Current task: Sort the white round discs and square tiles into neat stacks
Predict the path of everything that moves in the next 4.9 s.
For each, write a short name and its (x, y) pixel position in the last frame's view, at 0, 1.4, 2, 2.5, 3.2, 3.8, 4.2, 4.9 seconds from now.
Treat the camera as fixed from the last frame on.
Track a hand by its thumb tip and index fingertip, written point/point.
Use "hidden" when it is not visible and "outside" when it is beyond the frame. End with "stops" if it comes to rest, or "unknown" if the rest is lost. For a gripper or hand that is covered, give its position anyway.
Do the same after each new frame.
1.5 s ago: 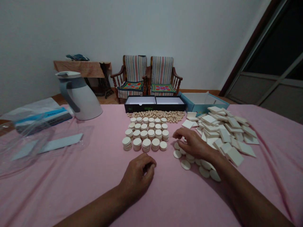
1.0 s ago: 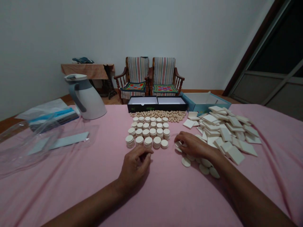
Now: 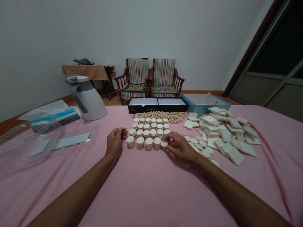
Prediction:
white round disc: hidden hidden hidden hidden (179, 152) (165, 140) stops
white round disc: hidden hidden (186, 138) (186, 138) (186, 138) (187, 138) (187, 138) (173, 135)
right hand: (168, 146)/(165, 142) (168, 138)/(170, 140) (169, 151)/(165, 154) (188, 163)/(183, 162) (184, 162)/(181, 160) (172, 140)/(168, 134) (191, 140)/(186, 137) (176, 139)/(173, 135)

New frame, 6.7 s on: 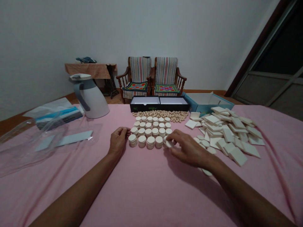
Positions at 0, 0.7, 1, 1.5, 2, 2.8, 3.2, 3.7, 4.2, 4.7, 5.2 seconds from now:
white round disc: (169, 143) (133, 154) (133, 154) (133, 154) (133, 154) (133, 154) (133, 154) (133, 154) hidden hidden hidden
white round disc: hidden hidden hidden hidden hidden hidden (188, 152) (136, 154) stops
white round disc: hidden hidden hidden hidden hidden (189, 166) (189, 166) (189, 166) (182, 167) (175, 168) (163, 172)
right hand: (174, 148)/(168, 143) (144, 153)/(137, 150) (183, 137)/(180, 137) (187, 144)/(190, 137) (182, 152)/(181, 146) (191, 149)/(185, 143) (189, 155)/(184, 148) (138, 160)/(131, 154) (177, 156)/(172, 154) (178, 162)/(175, 164) (167, 174)/(160, 178)

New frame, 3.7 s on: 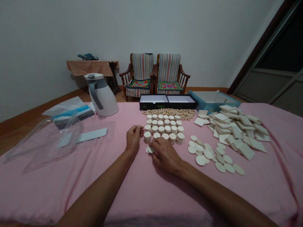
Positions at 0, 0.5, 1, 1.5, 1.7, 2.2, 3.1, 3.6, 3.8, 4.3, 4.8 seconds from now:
white round disc: (201, 160) (194, 161) (188, 162) (178, 165) (176, 162) (149, 148) (149, 148) hidden hidden hidden hidden
white round disc: (192, 149) (192, 149) (192, 149) (192, 149) (192, 149) (192, 149) (186, 149) (150, 147) stops
right hand: (155, 154)/(149, 149) (191, 150)/(186, 148) (193, 155)/(190, 157) (184, 166)/(178, 170) (180, 165)/(175, 164) (149, 152)/(149, 145) (188, 151)/(186, 151) (150, 151)/(152, 147) (157, 148)/(158, 145) (194, 140)/(194, 137) (190, 137)/(191, 134)

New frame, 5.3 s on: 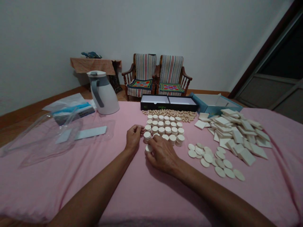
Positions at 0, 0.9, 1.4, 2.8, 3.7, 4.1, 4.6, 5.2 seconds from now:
white round disc: (191, 147) (190, 146) (191, 146) (148, 147) hidden hidden hidden hidden
white round disc: (192, 153) (192, 153) (192, 153) (188, 155) (149, 147) (149, 147) (149, 147) hidden
white round disc: hidden hidden hidden hidden hidden (199, 150) (183, 145) (149, 146)
left hand: (142, 126)/(144, 128) (143, 127)/(144, 128) (143, 126)/(144, 129) (143, 126)/(144, 128) (143, 126)/(144, 129) (143, 127)/(144, 128) (143, 126)/(144, 128) (137, 123)/(139, 123)
right hand: (149, 152)/(147, 145) (192, 148)/(187, 148) (192, 146)/(189, 146) (191, 157)/(188, 158) (172, 144)/(168, 142) (199, 151)/(198, 153) (185, 151)/(182, 146) (160, 147)/(155, 144)

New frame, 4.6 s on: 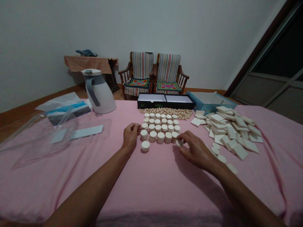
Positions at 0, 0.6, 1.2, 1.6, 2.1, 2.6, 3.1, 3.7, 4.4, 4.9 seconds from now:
white round disc: (179, 143) (145, 144) (145, 144) (145, 143) stops
left hand: (139, 125)/(141, 127) (133, 121)/(135, 122) (143, 156)/(141, 151) (145, 151)/(142, 151) (144, 152)/(141, 150) (144, 150)/(140, 148) (144, 150)/(141, 148) (162, 166)/(157, 171) (162, 161)/(157, 170) (125, 122)/(129, 122)
right hand: (181, 147)/(178, 143) (156, 144)/(151, 142) (155, 155)/(155, 157) (153, 154)/(152, 157) (152, 153)/(151, 156) (152, 152)/(151, 152) (151, 152)/(149, 152) (177, 138)/(173, 130) (178, 137)/(175, 129) (201, 143)/(197, 140)

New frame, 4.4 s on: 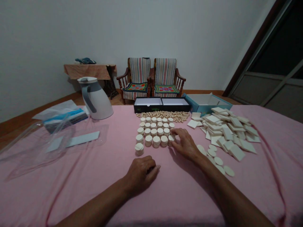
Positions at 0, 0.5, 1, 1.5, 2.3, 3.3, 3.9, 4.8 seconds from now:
white round disc: (192, 144) (192, 144) (192, 143) (150, 154) (149, 152) hidden hidden hidden
white round disc: (192, 149) (192, 149) (192, 149) (192, 149) (191, 147) (149, 151) stops
white round disc: hidden hidden hidden hidden hidden (198, 148) (198, 147) (181, 148)
left hand: (157, 167)/(153, 175) (120, 127)/(124, 128) (126, 130)/(129, 132) (126, 130)/(130, 133) (128, 131)/(131, 134) stops
right hand: (174, 141)/(171, 133) (198, 146)/(194, 143) (195, 145)/(191, 142) (151, 157)/(150, 153) (193, 147)/(193, 149) (151, 153)/(147, 149) (198, 148)/(199, 149) (186, 151)/(182, 148)

